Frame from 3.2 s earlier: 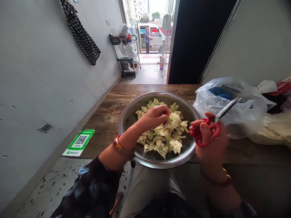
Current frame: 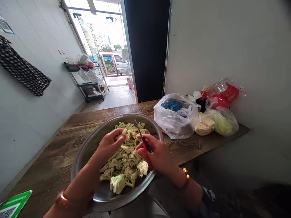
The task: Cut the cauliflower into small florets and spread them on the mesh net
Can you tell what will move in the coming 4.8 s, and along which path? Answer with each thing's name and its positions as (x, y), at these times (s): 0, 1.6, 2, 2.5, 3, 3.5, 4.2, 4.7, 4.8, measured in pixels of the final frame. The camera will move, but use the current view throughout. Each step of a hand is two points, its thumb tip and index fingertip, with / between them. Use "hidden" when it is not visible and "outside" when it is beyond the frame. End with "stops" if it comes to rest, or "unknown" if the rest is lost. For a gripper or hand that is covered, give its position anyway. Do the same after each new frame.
red-handled scissors: (144, 144) (165, 128) (166, 129) (170, 135) (168, 133) (166, 131) (179, 111) (188, 100) (190, 97)
single cauliflower floret: hidden (128, 135) (130, 138) (134, 140) (138, 138) (136, 135) (134, 135) (132, 131) (131, 131)
right hand: (137, 150)/(137, 138) (162, 131)/(164, 125) (163, 131)/(164, 125) (166, 135)/(166, 130) unknown

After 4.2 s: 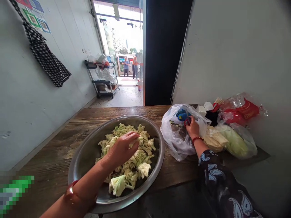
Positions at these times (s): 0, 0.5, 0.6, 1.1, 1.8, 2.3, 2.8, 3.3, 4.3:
red-handled scissors: (188, 120) (199, 110) (203, 107) (223, 97) (202, 90) (155, 131) (130, 148) (98, 152) outside
white foam mesh net: hidden hidden (186, 116) (198, 111) (176, 93) (145, 116) (109, 134) (68, 161) hidden
single cauliflower floret: (139, 139) (138, 134) (137, 134) (137, 134) (133, 135) (112, 134) (53, 170) outside hidden
left hand: (138, 140)/(141, 141) (136, 137)/(138, 138) (136, 136)/(137, 138) (136, 137)/(137, 139) (133, 139)/(134, 142) (110, 129)/(116, 125) (51, 169)/(62, 164) outside unknown

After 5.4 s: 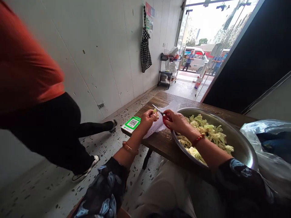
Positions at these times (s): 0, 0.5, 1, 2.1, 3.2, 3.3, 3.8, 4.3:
red-handled scissors: (163, 114) (202, 122) (228, 151) (210, 133) (166, 129) (174, 128) (183, 136) (223, 148)
white foam mesh net: (159, 121) (157, 118) (158, 119) (160, 129) (152, 134) (155, 126) (159, 126) (156, 123)
single cauliflower floret: (155, 113) hidden hidden hidden hidden (141, 122) hidden hidden
left hand: (158, 113)/(158, 115) (161, 120)/(162, 120) (168, 132)/(169, 125) (156, 121)/(157, 118) unknown
right hand: (166, 120)/(164, 114) (197, 126)/(199, 120) (222, 153)/(222, 143) (197, 136)/(202, 124) (157, 133)/(163, 123) (164, 132)/(169, 123) (176, 139)/(179, 130) (211, 148)/(216, 138)

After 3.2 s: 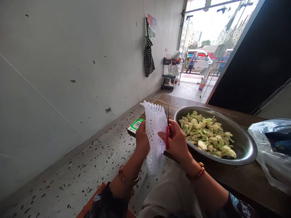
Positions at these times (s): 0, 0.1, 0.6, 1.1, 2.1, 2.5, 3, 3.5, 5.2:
red-handled scissors: (168, 128) (176, 127) (185, 135) (226, 146) (211, 152) (233, 149) (212, 154) (190, 144) (187, 150)
white foam mesh net: (155, 133) (158, 126) (162, 127) (160, 124) (156, 119) (163, 122) (168, 133) (172, 135) (172, 132)
single cauliflower floret: hidden (144, 122) hidden hidden (170, 135) (170, 135) (170, 135) (170, 135) hidden
right hand: (160, 132)/(165, 122) (166, 131)/(171, 122) (178, 137)/(182, 130) (214, 146)/(218, 136) (209, 156)/(211, 143) (234, 153)/(229, 140) (205, 154)/(206, 143) (186, 148)/(186, 140) (185, 153)/(184, 143)

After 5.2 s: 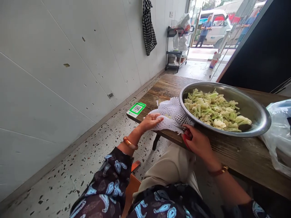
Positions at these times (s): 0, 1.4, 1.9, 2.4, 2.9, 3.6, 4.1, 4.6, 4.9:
red-handled scissors: (185, 133) (166, 117) (206, 92) (187, 104) (165, 109) (159, 113) (163, 115) stops
white foam mesh net: (170, 115) (165, 116) (164, 110) (165, 111) (165, 107) (166, 108) (167, 109) (167, 112) (164, 112)
single cauliflower floret: hidden (166, 115) (188, 93) (175, 106) (162, 112) hidden hidden hidden hidden
left hand: (164, 119)/(161, 123) (159, 133)/(167, 128) (152, 106)/(153, 103) (154, 107)/(150, 100) (155, 116)/(154, 108) (153, 112)/(152, 108) (154, 118)/(156, 116) (158, 114)/(158, 115) (150, 106)/(148, 110)
right hand: (183, 135)/(183, 126) (167, 119)/(164, 114) (192, 93)/(190, 85) (176, 105)/(176, 101) (161, 111)/(164, 107) (157, 117)/(160, 105) (158, 118)/(158, 108) (159, 118)/(159, 108) (161, 120)/(158, 112)

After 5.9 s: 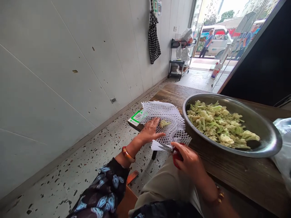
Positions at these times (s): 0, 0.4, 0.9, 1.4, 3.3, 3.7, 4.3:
red-handled scissors: (173, 151) (193, 157) (188, 141) (217, 163) hidden hidden hidden
steel bowl of cauliflower: (230, 125) (230, 125) (230, 125) (230, 125) (220, 122) (200, 104) (179, 87)
white foam mesh net: (165, 124) (167, 128) (165, 131) (165, 129) (168, 131) (166, 129) (166, 129)
left hand: (165, 134)/(161, 119) (162, 137)/(160, 119) (161, 133)/(160, 119) (162, 129)/(160, 117) (166, 134)/(164, 120) (157, 116)/(158, 109) (164, 99)/(163, 99)
right hand: (179, 157)/(169, 146) (187, 161)/(184, 150) (189, 146)/(186, 134) (213, 170)/(212, 153) (248, 142)/(239, 139) unknown

